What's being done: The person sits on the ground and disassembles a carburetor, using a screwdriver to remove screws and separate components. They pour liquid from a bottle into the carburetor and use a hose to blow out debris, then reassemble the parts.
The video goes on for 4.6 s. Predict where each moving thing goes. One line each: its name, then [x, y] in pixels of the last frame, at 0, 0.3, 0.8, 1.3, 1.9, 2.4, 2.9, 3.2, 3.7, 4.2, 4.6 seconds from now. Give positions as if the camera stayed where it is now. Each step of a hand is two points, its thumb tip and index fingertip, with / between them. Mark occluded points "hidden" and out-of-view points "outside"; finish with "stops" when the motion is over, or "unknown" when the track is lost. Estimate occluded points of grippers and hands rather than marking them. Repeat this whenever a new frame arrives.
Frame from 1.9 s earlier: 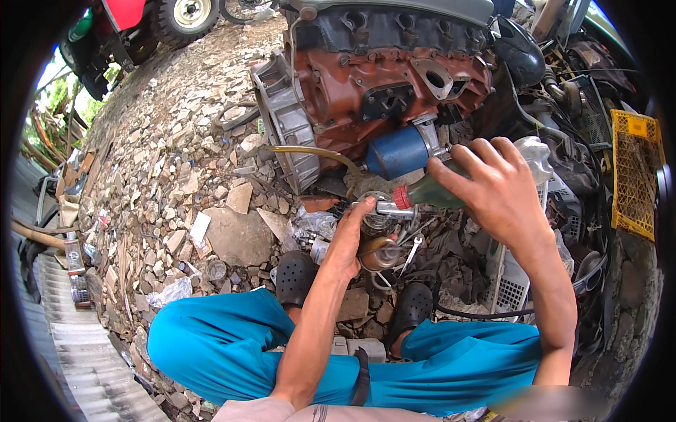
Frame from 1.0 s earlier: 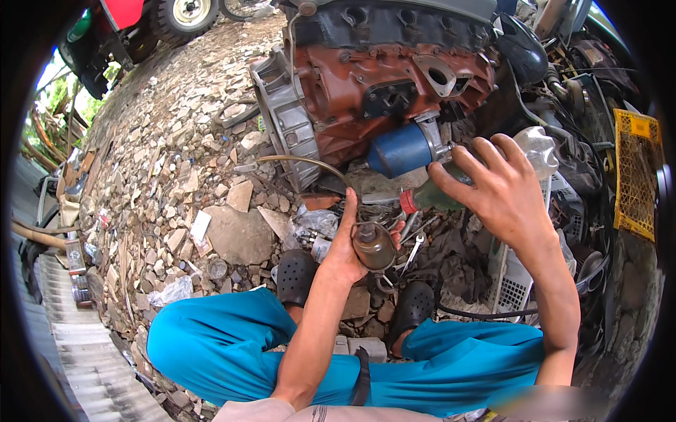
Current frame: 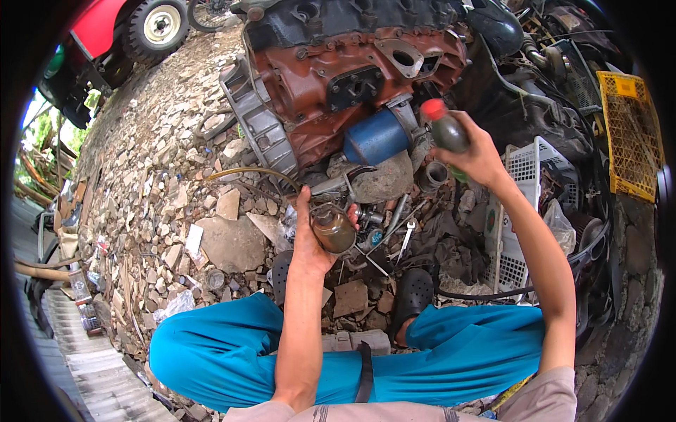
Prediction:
metal carburetor with amber bowl and hose: [333, 211] [326, 212] [336, 216] [327, 216] [319, 204] [305, 204] [301, 206] [300, 204] [304, 201] [292, 201] [303, 206]
plastic bottle with red cap: [452, 139] [458, 158] [435, 174] stops
small cleaning brush with pale handle: hidden hidden hidden [370, 263] [435, 179] [364, 233] [361, 228] [363, 223] [355, 227] [362, 221] [369, 220]
left hand: [301, 188]/[341, 194] [297, 189]/[337, 194] [306, 188]/[350, 197] [296, 189]/[340, 195] [279, 181]/[325, 176] [264, 185]/[312, 175] [264, 186]/[304, 179] [263, 186]/[305, 180] [266, 186]/[305, 179] [253, 192]/[292, 178] [264, 186]/[301, 182]
right hand: [437, 154]/[444, 118] [447, 159]/[462, 143] [415, 219]/[422, 214] [348, 268]/[345, 265] [431, 174]/[418, 171] [356, 226]/[342, 213] [350, 223]/[338, 214] [353, 219]/[340, 205] [343, 225]/[331, 208] [348, 220]/[340, 207] [358, 213]/[347, 206]

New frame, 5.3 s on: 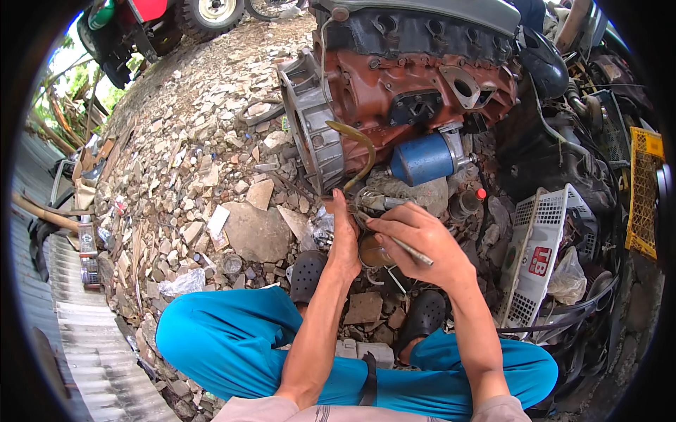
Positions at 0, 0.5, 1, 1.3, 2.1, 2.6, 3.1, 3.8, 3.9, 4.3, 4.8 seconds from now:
metal carburetor with amber bowl and hose: [371, 222] [372, 221] [370, 219] [365, 222] [375, 254] [369, 261] [352, 254] [350, 233] [357, 233] [375, 224] [399, 236]
small cleaning brush with pale handle: [393, 238] [410, 245] [417, 246] [456, 246] [444, 255] [455, 247] [435, 237] [407, 257] [407, 257] [407, 257] hidden
dark gray rag: [460, 263] [460, 263] [460, 263] [460, 263] [460, 263] [460, 263] [460, 263] [455, 253] [460, 256] [471, 256] [449, 245]
left hand: [333, 188]/[375, 192] [326, 189]/[374, 191] [334, 192]/[370, 193] [335, 194]/[374, 202] [357, 231]/[379, 214] [349, 239]/[378, 226] [330, 220]/[361, 222] [307, 214]/[354, 216] [310, 214]/[361, 216] [344, 205]/[383, 212] [397, 229]/[407, 203]
right hand: [385, 242]/[376, 228] [399, 246]/[392, 233] [408, 243]/[396, 232] [447, 240]/[438, 231] [433, 256]/[428, 250] [446, 256]/[437, 248] [433, 249]/[424, 237] [441, 254]/[456, 256] [446, 263]/[461, 260] [504, 228]/[500, 230] [466, 217]/[453, 208]

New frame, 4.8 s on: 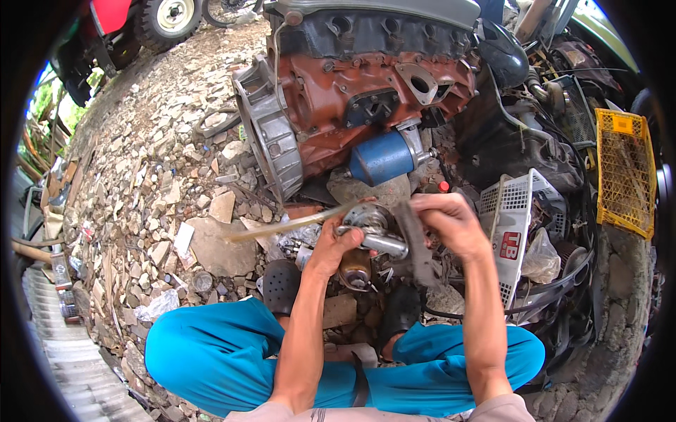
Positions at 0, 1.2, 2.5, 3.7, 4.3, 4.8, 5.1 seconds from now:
metal carburetor with amber bowl and hose: [364, 238] [360, 260] [356, 256] [353, 267] [350, 272] [349, 255] [330, 243]
dark gray rag: [416, 243] [391, 242] [400, 242] [404, 254] [406, 268] [452, 250] [393, 240]
left hand: [361, 233]/[369, 204] [369, 263]/[361, 214] [357, 253]/[354, 220] [351, 276]/[359, 222] [344, 278]/[356, 231] [350, 276]/[341, 201] [349, 257]/[325, 193]
right hand: [431, 213]/[417, 206] [373, 244]/[367, 222] [386, 238]/[373, 227] [387, 262]/[373, 240] [382, 276]/[373, 243] [426, 220]/[416, 218] [372, 242]/[372, 230]

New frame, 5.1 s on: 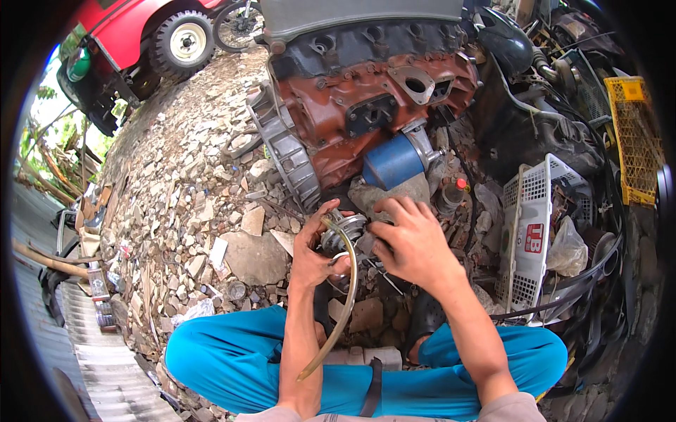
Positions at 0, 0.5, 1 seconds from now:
metal carburetor with amber bowl and hose: [341, 245] [351, 234] [357, 226]
dark gray rag: [376, 234] [381, 228] [437, 206]
left hand: [357, 257]/[335, 200] [360, 242]/[340, 204] [362, 227]/[337, 194]
right hand: [380, 242]/[379, 231] [376, 230]/[373, 221] [462, 175]/[434, 165]

